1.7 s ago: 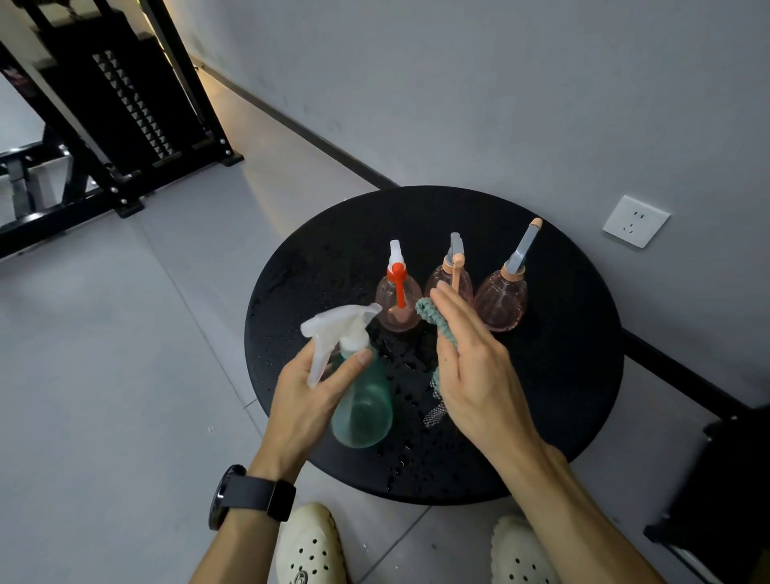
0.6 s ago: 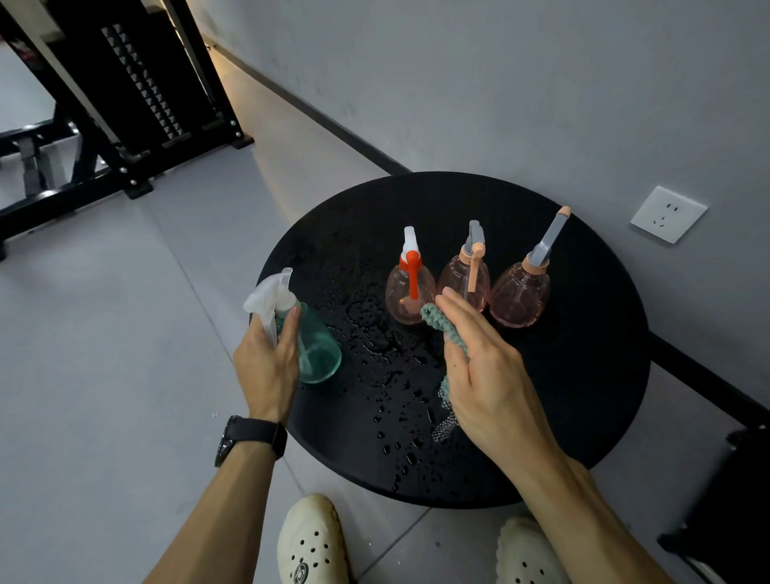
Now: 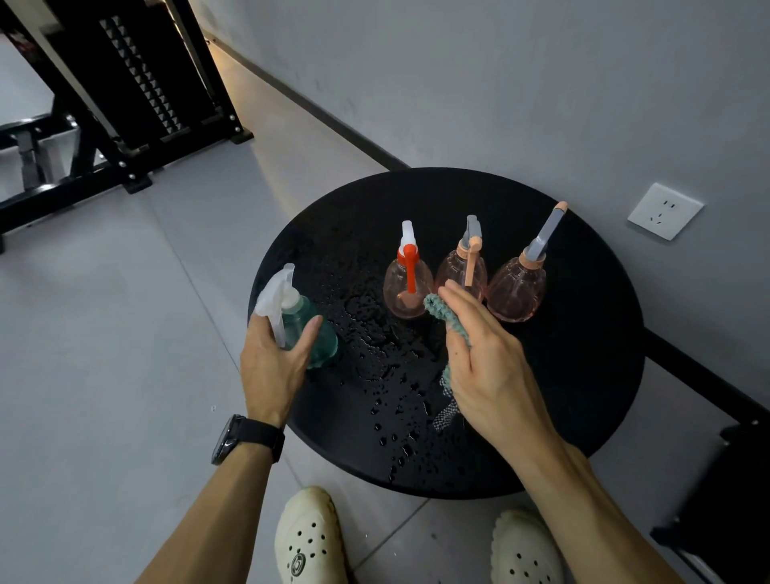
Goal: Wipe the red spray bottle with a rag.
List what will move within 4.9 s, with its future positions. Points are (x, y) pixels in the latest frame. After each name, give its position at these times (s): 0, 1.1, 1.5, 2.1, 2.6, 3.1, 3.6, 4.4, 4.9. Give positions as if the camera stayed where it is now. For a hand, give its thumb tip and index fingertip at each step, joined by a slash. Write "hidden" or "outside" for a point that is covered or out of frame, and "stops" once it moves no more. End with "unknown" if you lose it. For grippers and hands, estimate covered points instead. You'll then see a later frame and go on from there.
spray bottle with red trigger: (408, 279) (410, 279) (410, 280) (387, 290) (385, 341) (374, 340) (371, 339) (373, 331) (403, 300)
green knitted rag: (449, 334) (470, 327) (468, 325) (479, 314) (410, 336) (386, 339) (384, 347) (384, 362) (415, 322)
left hand: (319, 317)/(280, 307) (413, 269)/(398, 251) (418, 260)/(413, 254) (386, 264)/(388, 250) (395, 297)/(410, 300) (378, 284)/(397, 308) (373, 290)/(412, 316) (366, 278)/(396, 302) (387, 301)/(438, 309)
right hand: (453, 329)/(442, 282) (473, 320)/(466, 274) (472, 320)/(464, 274) (482, 307)/(472, 260) (397, 331)/(396, 274) (380, 348)/(385, 287) (382, 354)/(382, 295) (352, 382)/(391, 293) (380, 342)/(430, 260)

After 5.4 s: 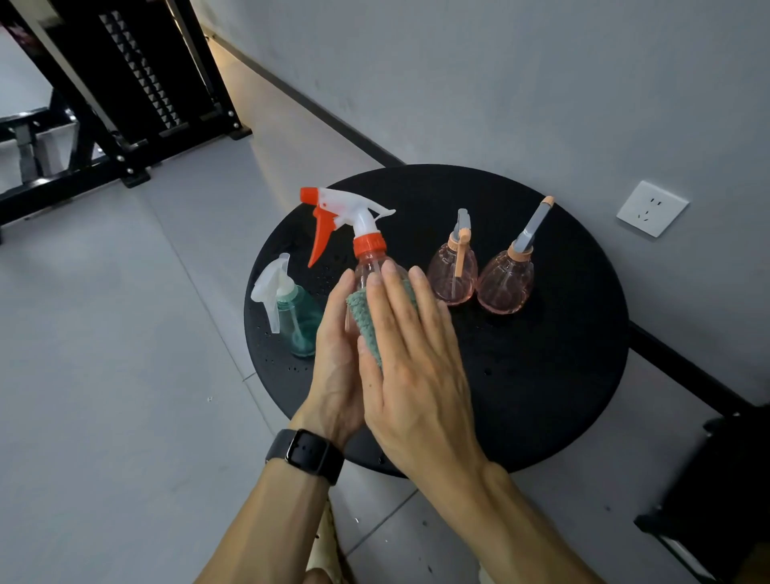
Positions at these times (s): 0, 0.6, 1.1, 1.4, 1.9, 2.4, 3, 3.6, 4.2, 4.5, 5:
spray bottle with red trigger: (371, 289) (402, 301) (393, 300) (403, 313) (383, 311) (398, 319) (374, 314) (381, 312) (406, 320) (395, 310) (390, 312)
green knitted rag: (367, 323) (398, 310) (386, 322) (417, 310) (395, 324) (415, 311) (386, 321) (398, 310) (415, 298) (398, 306) (396, 304)
left hand: (358, 274)/(406, 291) (397, 294)/(437, 294) (380, 282)/(427, 291) (405, 291)/(450, 298) (375, 278)/(418, 279) (399, 290)/(432, 289) (368, 288)/(408, 288) (372, 285)/(409, 284) (406, 294)/(440, 300) (394, 298)/(419, 314) (390, 293)/(423, 300)
right hand: (369, 333)/(378, 273) (397, 311)/(406, 257) (389, 328)/(395, 268) (406, 301)/(418, 249) (389, 321)/(406, 267) (408, 301)/(418, 254) (383, 318)/(396, 267) (392, 303)/(406, 255) (413, 288)/(426, 241) (397, 301)/(412, 249) (394, 301)/(407, 250)

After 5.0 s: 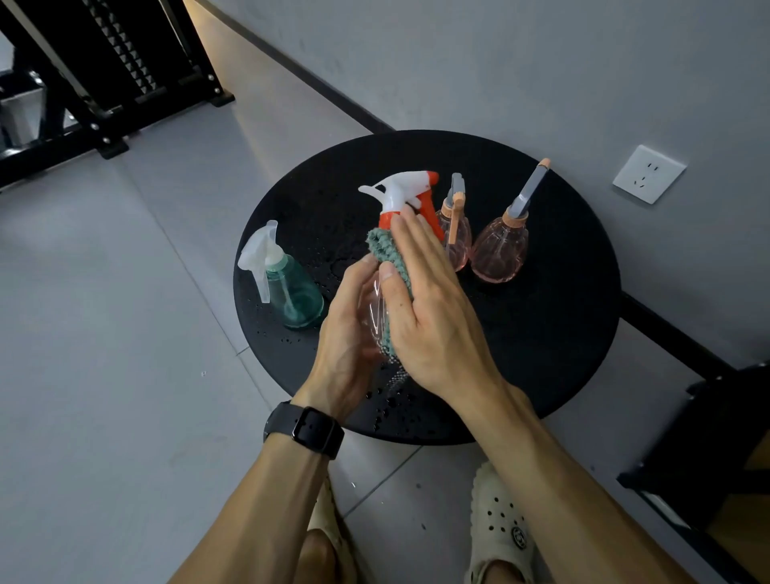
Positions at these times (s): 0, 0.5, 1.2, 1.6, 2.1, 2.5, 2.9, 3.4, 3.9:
spray bottle with red trigger: (383, 277) (381, 278) (389, 283) (368, 270) (392, 284) (363, 262) (388, 276) (383, 275) (395, 288)
green knitted rag: (389, 269) (392, 272) (403, 267) (386, 277) (408, 272) (391, 273) (407, 269) (407, 271) (418, 268)
left hand: (382, 257)/(417, 264) (382, 253)/(419, 255) (391, 255)/(417, 266) (365, 254)/(391, 265) (401, 269)/(422, 280) (358, 246)/(388, 245) (375, 261)/(418, 274) (385, 254)/(417, 260) (395, 263)/(426, 277)
right hand: (386, 265)/(399, 212) (389, 267)/(402, 216) (401, 250)/(401, 206) (382, 273)/(390, 224) (405, 256)/(400, 212) (389, 265)/(393, 218) (403, 254)/(401, 208) (403, 256)/(401, 213) (415, 247)/(412, 205)

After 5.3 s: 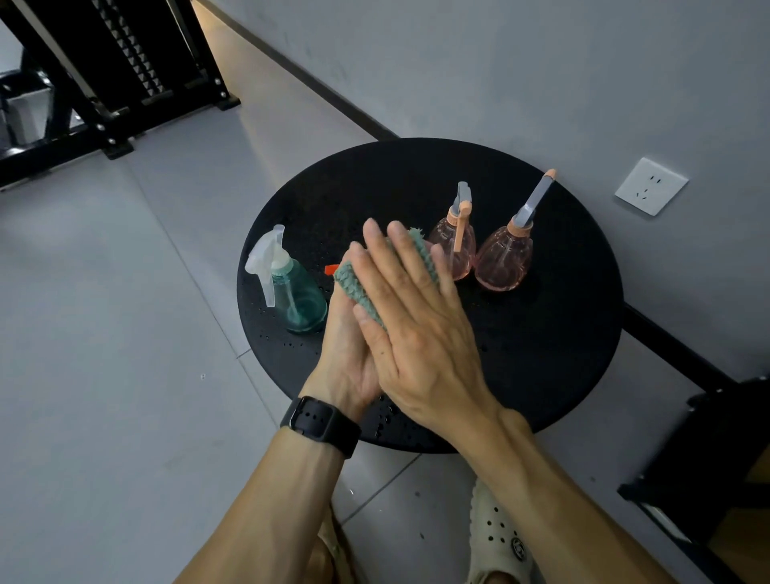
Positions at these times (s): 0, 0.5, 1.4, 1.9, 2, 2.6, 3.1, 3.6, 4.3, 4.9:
spray bottle with red trigger: (373, 289) (383, 291) (388, 304) (397, 314) (394, 317) (390, 317) (395, 317) (398, 335) (393, 353) (375, 325)
green knitted rag: (379, 277) (403, 271) (422, 300) (430, 300) (446, 291) (407, 289) (423, 285) (429, 281) (387, 303) (426, 290)
left hand: (368, 264)/(425, 259) (378, 260)/(427, 258) (408, 261)/(424, 275) (413, 279)/(410, 274) (417, 284)/(409, 275) (413, 304)/(415, 304) (421, 304)/(421, 288) (427, 305)/(431, 283) (400, 303)/(392, 315) (397, 278)/(386, 271)
right hand: (366, 305)/(360, 242) (407, 269)/(420, 205) (419, 276)/(409, 245) (433, 266)/(407, 268) (454, 257)/(429, 256) (407, 277)/(398, 231) (421, 270)/(411, 228) (429, 268)/(420, 233) (389, 290)/(378, 247) (430, 280)/(425, 238)

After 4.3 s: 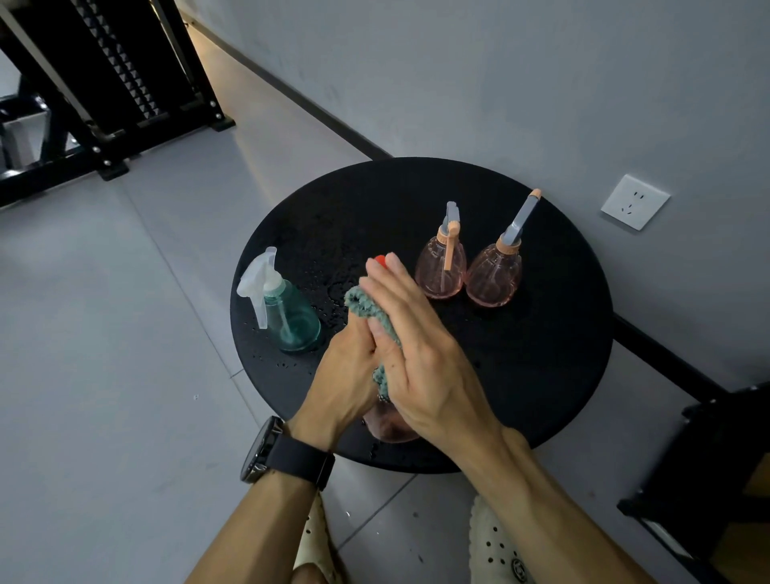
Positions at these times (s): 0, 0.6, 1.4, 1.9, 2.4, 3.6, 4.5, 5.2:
spray bottle with red trigger: (385, 373) (368, 346) (376, 349) (396, 371) (398, 350) (395, 343) (348, 320) (348, 310)
green knitted rag: (377, 325) (415, 312) (419, 305) (445, 302) (412, 311) (447, 299) stops
left hand: (391, 324)/(384, 334) (388, 299)/(376, 292) (409, 325)/(389, 304) (417, 330)/(412, 323) (405, 314)/(411, 300) (399, 308)/(391, 285) (348, 298)/(338, 289) (343, 288)/(335, 272)
right hand: (378, 312)/(368, 271) (418, 302)/(414, 260) (424, 306)/(422, 267) (452, 270)/(429, 254) (409, 309)/(406, 263) (454, 300)/(454, 246) (444, 306)/(445, 256) (449, 303)/(454, 255)

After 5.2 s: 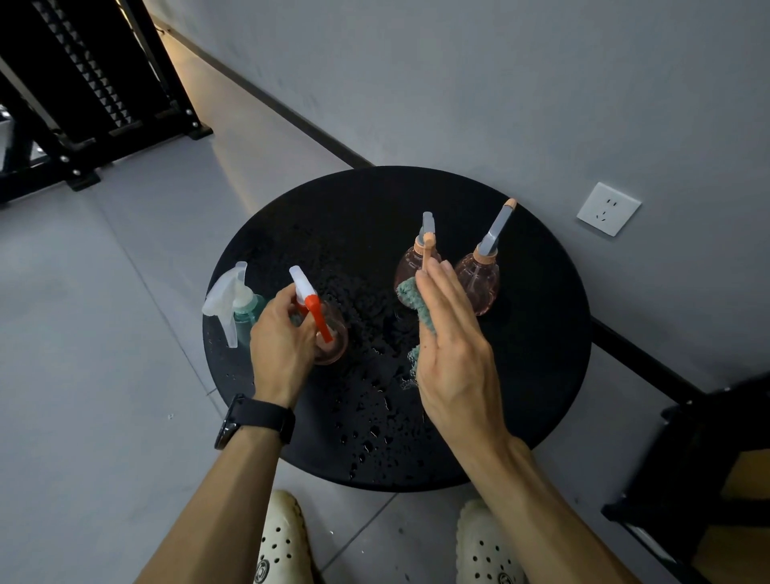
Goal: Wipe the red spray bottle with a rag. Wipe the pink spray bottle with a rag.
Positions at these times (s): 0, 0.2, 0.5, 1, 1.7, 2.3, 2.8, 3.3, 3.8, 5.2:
pink spray bottle with grey and peach trigger: (419, 265) (419, 265) (419, 265) (419, 265) (426, 271) (432, 274) (435, 295) (383, 328) (382, 342) (434, 327)
green knitted rag: (416, 312) (417, 312) (420, 309) (450, 307) (474, 296) (478, 290) (485, 294) (394, 321) (398, 334) (455, 315)
left hand: (318, 303)/(309, 286) (317, 303)/(315, 295) (303, 309)/(296, 287) (339, 288)/(337, 253) (427, 257)/(413, 245) (444, 250)/(426, 239) (437, 231)/(409, 253) (383, 258)/(382, 286) (391, 267)/(385, 301) (403, 296)/(455, 314)
right hand: (423, 317)/(427, 269) (424, 317)/(426, 269) (428, 313)/(431, 265) (458, 307)/(462, 259) (480, 297)/(490, 253) (482, 289)/(493, 247) (489, 290)/(493, 248) (386, 330)/(392, 271) (382, 337)/(387, 266) (399, 330)/(433, 257)

